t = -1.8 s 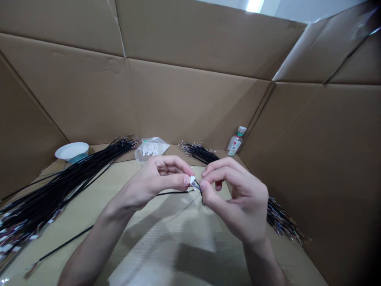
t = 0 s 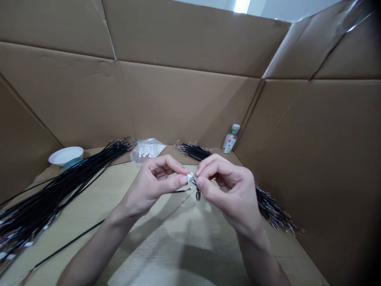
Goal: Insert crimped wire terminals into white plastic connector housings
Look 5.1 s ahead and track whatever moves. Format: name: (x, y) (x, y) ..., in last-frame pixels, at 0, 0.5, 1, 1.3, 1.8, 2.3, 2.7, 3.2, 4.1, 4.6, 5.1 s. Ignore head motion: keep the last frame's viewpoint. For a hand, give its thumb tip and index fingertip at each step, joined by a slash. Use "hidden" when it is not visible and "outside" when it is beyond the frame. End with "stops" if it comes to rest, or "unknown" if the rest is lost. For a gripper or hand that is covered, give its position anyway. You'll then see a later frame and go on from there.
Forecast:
black cable with partly wired white connector: (196, 184) (193, 178) (191, 172) (194, 174) (188, 175) (184, 167) (179, 170) (181, 167) (168, 183) (174, 172) (172, 179)
left hand: (190, 180)/(184, 176) (186, 177)/(184, 178) (183, 176)/(188, 176) (186, 179)/(192, 179) (183, 173)/(181, 172) (179, 160)/(177, 160) (171, 166)/(177, 163) (168, 166)/(173, 165) (172, 162)/(164, 176) (177, 164)/(174, 169) (173, 166)/(172, 170)
right hand: (196, 180)/(200, 189) (195, 175)/(197, 185) (198, 170)/(193, 178) (203, 172)/(195, 180) (191, 172)/(191, 181) (181, 172)/(178, 168) (175, 173)/(174, 175) (177, 170)/(178, 170) (166, 185)/(175, 180) (173, 171)/(179, 174) (167, 179)/(174, 179)

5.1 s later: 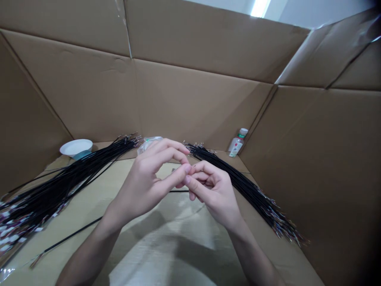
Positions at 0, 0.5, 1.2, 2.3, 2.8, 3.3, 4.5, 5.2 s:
black cable with partly wired white connector: (186, 178) (203, 189) (194, 176) (243, 164) (235, 166) (205, 176) (202, 172) (210, 175)
black cable with fully wired white connector: (100, 219) (100, 219) (100, 219) (183, 206) (142, 211) (110, 220) stops
left hand: (187, 165)/(186, 169) (185, 167)/(188, 168) (187, 161)/(190, 167) (208, 168)/(200, 181) (204, 182)/(197, 190) (189, 158)/(192, 157) (194, 170)/(199, 157) (207, 171)/(204, 170)
right hand: (181, 177)/(187, 178) (191, 167)/(191, 171) (198, 170)/(199, 176) (249, 150)/(245, 154) (240, 156)/(239, 161) (207, 173)/(209, 178) (204, 172)/(206, 178) (215, 178)/(214, 182)

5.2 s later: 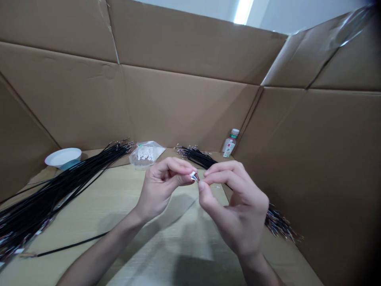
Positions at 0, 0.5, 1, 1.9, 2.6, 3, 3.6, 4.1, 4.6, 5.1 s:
black cable with partly wired white connector: (198, 180) (197, 178) (196, 178) (195, 179) (191, 180) (190, 174) (186, 174) (196, 187) (178, 183) (176, 183)
left hand: (195, 176)/(191, 175) (193, 175)/(189, 175) (193, 175)/(188, 177) (184, 180)/(195, 182) (183, 181)/(192, 186) (183, 175)/(188, 179) (179, 174)/(180, 172) (181, 169)/(179, 176) (177, 170)/(181, 171) (170, 168)/(183, 174)
right hand: (203, 182)/(201, 187) (203, 180)/(201, 185) (202, 180)/(200, 185) (198, 182)/(197, 188) (196, 181)/(193, 188) (194, 176)/(191, 177) (187, 174)/(189, 178) (180, 180)/(179, 186) (179, 181)/(180, 187) (177, 183)/(180, 188)

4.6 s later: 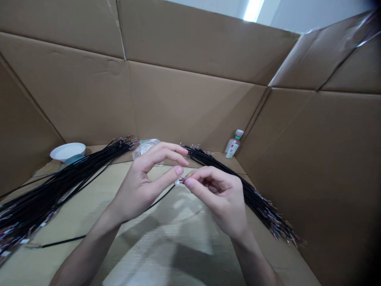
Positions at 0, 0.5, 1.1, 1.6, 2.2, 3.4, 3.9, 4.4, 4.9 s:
black cable with partly wired white connector: (184, 182) (182, 182) (200, 186) (196, 184) (186, 185) (192, 184) stops
left hand: (183, 169)/(187, 170) (176, 166)/(190, 173) (185, 172)/(181, 175) (183, 171)/(181, 176) (183, 169)/(186, 167) (194, 173)/(189, 163) (195, 171)/(189, 158) (196, 170)/(189, 158) (199, 174)/(191, 169)
right hand: (185, 180)/(186, 186) (183, 182)/(186, 187) (187, 181)/(184, 186) (186, 181)/(182, 184) (187, 180)/(187, 187) (196, 188)/(199, 199) (198, 187)/(201, 198) stops

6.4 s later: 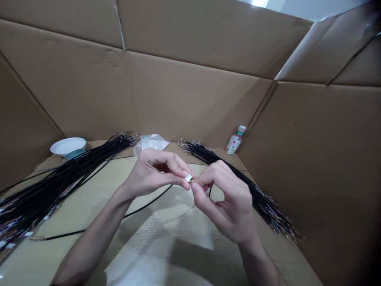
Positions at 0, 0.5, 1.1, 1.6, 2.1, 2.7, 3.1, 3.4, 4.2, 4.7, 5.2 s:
black cable with partly wired white connector: (192, 182) (191, 184) (189, 178) (193, 176) (199, 174) (199, 171) (199, 179) (200, 177) (185, 176) (185, 180) (214, 169)
black cable with fully wired white connector: (126, 216) (126, 216) (126, 216) (126, 216) (126, 216) (126, 216) (126, 216) (126, 216) (126, 216) (126, 216) (102, 226)
left hand: (193, 184)/(183, 182) (192, 186)/(183, 185) (185, 176)/(179, 170) (187, 166)/(184, 162) (195, 169)/(195, 164) (192, 162)/(185, 156) (197, 171)/(185, 161) (196, 167)/(178, 160) (188, 166)/(188, 153) (185, 162)/(184, 149) (187, 169)/(183, 167)
right hand: (197, 183)/(199, 199) (192, 186)/(193, 198) (188, 176)/(182, 179) (190, 177)/(190, 181) (193, 179)/(199, 184) (198, 164)/(193, 160) (198, 170)/(195, 167) (202, 166)/(200, 164) (184, 188)/(179, 185) (194, 163)/(185, 165) (216, 157)/(215, 160)

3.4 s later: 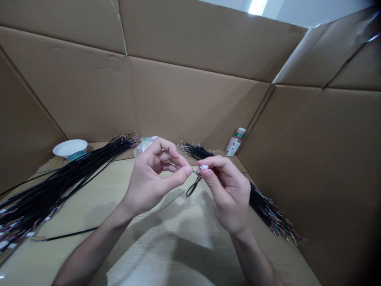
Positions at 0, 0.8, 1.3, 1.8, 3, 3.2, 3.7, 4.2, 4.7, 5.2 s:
black cable with partly wired white connector: (198, 178) (183, 177) (184, 181) (212, 170) (220, 172) (218, 172) (214, 171) (194, 178) (186, 179) (190, 178)
black cable with fully wired white connector: (95, 229) (95, 229) (95, 229) (102, 227) (122, 201) (124, 198) (149, 199) (172, 202) stops
left hand: (194, 168)/(177, 161) (186, 167)/(187, 154) (184, 163)/(183, 150) (186, 170)/(183, 168) (205, 201)/(199, 216) (206, 203)/(205, 220) (192, 168)/(192, 168) (185, 172)/(190, 171) (181, 172)/(184, 176) (184, 172)/(187, 167)
right hand: (200, 167)/(198, 165) (183, 189)/(178, 185) (192, 164)/(184, 166) (213, 158)/(212, 161) (220, 166)/(226, 172) (218, 168)/(224, 174) (216, 166)/(219, 172) (187, 177)/(188, 183) (186, 178)/(186, 184) (193, 177)/(194, 186)

